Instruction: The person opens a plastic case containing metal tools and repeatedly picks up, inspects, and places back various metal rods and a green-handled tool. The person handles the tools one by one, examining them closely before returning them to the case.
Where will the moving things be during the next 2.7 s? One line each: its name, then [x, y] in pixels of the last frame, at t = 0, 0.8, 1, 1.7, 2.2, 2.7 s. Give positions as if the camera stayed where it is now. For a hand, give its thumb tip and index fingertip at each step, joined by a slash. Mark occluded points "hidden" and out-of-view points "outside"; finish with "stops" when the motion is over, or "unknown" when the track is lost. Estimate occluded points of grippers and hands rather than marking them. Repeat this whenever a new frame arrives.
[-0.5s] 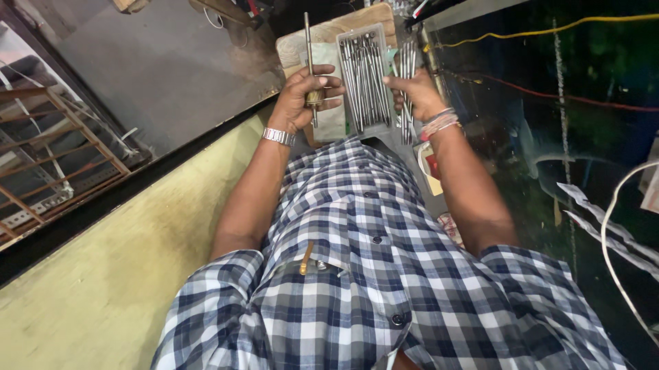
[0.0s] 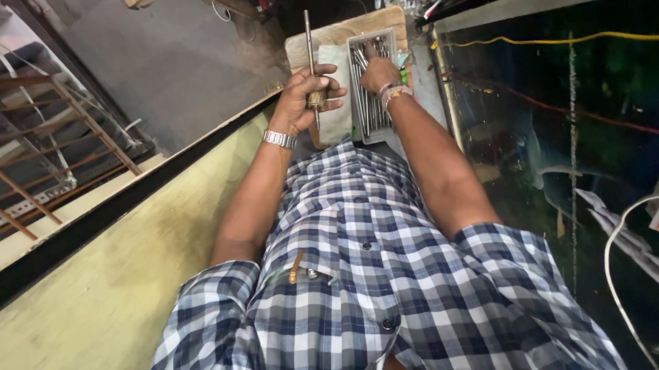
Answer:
right hand: [370, 80]/[370, 43] [380, 83]/[379, 51] [376, 80]/[376, 56] [375, 71]/[377, 48] [381, 82]/[375, 61] [360, 89]/[378, 68]

